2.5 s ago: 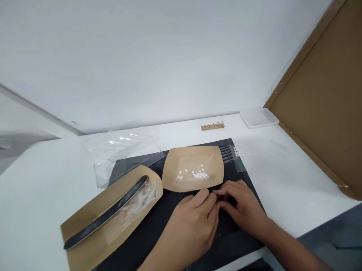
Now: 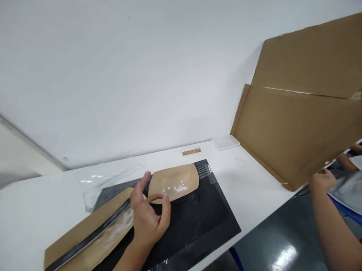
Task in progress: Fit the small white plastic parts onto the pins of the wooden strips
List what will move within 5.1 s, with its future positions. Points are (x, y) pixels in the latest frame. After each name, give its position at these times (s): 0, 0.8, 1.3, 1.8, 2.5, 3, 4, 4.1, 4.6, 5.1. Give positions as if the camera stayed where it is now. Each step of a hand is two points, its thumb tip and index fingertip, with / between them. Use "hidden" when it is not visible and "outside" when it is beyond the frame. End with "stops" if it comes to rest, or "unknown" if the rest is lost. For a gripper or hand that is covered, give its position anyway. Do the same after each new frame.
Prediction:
left hand: (168, 195)/(143, 176) (164, 194)/(167, 186) (163, 193)/(168, 184) (163, 194)/(171, 182) (159, 195)/(165, 187) (156, 198)/(166, 183) (155, 191)/(159, 171) (163, 191)/(163, 171) (193, 201)/(192, 174) (167, 186)/(155, 164)

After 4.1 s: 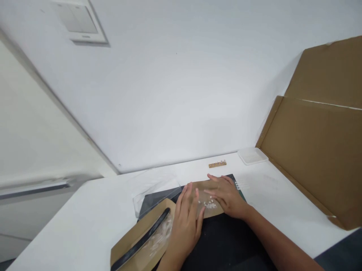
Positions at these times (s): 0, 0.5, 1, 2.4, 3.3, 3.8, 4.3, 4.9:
left hand: (199, 208)/(201, 190) (227, 223)/(226, 195) (203, 204)/(194, 182) (194, 204)/(204, 188) (213, 211)/(220, 192) (180, 223)/(193, 189) (199, 226)/(192, 196) (201, 209)/(205, 197)
right hand: (215, 197)/(205, 186) (224, 188)/(204, 186) (240, 179)/(210, 178) (217, 211)/(207, 188) (243, 183)/(203, 189) (203, 220)/(201, 188) (208, 202)/(220, 169) (216, 193)/(210, 194)

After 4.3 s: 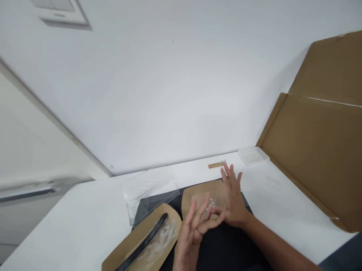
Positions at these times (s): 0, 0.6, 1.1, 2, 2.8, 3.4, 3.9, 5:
wooden strip with pins: (217, 164) (217, 164) (217, 164) (217, 164) (217, 163) (242, 223) (235, 250) (238, 251)
small metal pin with white tip: hidden hidden hidden hidden hidden (232, 216) hidden (225, 248)
left hand: (201, 237)/(193, 203) (202, 216)/(207, 203) (194, 218)/(199, 201) (194, 216)/(202, 198) (200, 220)/(205, 209) (214, 230)/(213, 221) (230, 247)/(227, 243) (224, 251)/(227, 253)
right hand: (210, 208)/(222, 171) (217, 197)/(211, 199) (225, 196)/(224, 173) (236, 177)/(236, 162) (223, 159)/(224, 155) (254, 218)/(252, 197) (248, 248)/(246, 223) (248, 246)/(247, 227)

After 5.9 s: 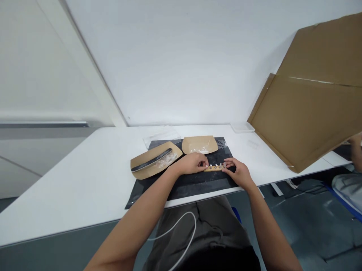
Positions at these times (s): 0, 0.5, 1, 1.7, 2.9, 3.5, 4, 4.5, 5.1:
wooden strip with pins: (215, 168) (215, 166) (207, 157) stops
small metal pin with white tip: (206, 165) (206, 151) (202, 145) (204, 148) (206, 146) (204, 149) stops
left hand: (205, 168)/(207, 168) (208, 153)/(209, 154) (203, 145)/(205, 143) (203, 148)/(204, 148) (202, 149)/(204, 148) (202, 150)/(203, 149) (202, 151)/(203, 151) (202, 153)/(202, 155) (205, 151)/(204, 153)
right hand: (223, 170)/(225, 161) (223, 169)/(225, 158) (207, 147)/(204, 143) (205, 153)/(204, 151) (208, 145)/(208, 150) (206, 151)/(207, 154) (205, 152)/(206, 156) (204, 151)/(206, 156) (206, 147)/(207, 154)

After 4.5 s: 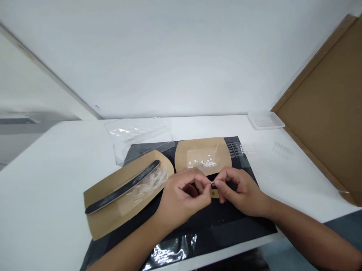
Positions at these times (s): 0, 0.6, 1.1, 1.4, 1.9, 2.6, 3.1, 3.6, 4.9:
left hand: (209, 186)/(209, 190) (215, 187)/(214, 189) (212, 187)/(214, 190) (212, 187)/(216, 187) (211, 184)/(216, 183) (210, 185)/(212, 186) (212, 187)/(212, 189) (210, 188)/(211, 192) (210, 190)/(215, 189)
right hand: (214, 184)/(216, 192) (218, 184)/(219, 191) (217, 188)/(215, 189) (217, 186)/(215, 187) (218, 183)/(216, 184) (215, 185)/(214, 184) (214, 187)/(215, 189) (214, 189)/(214, 191) (216, 186)/(214, 188)

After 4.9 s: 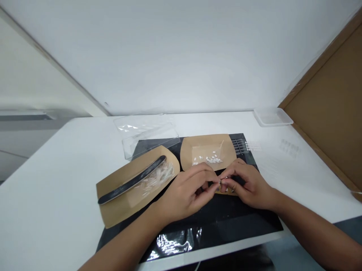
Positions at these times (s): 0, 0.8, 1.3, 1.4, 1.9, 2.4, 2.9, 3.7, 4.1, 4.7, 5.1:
left hand: (216, 185)/(221, 185) (214, 182)/(221, 178) (218, 182)/(220, 179) (217, 182)/(221, 180) (214, 178)/(219, 178) (215, 178)/(217, 180) (214, 179)/(216, 185) (216, 181)/(213, 188) (220, 184)/(219, 185) (217, 183)/(221, 184) (217, 184)/(221, 184)
right hand: (222, 181)/(220, 184) (223, 181)/(222, 178) (222, 179)/(225, 182) (222, 180)/(225, 183) (221, 178)/(227, 183) (221, 178)/(226, 183) (218, 180)/(225, 185) (217, 186)/(223, 184) (221, 187)/(227, 186) (229, 181)/(230, 191) (229, 180)/(229, 189)

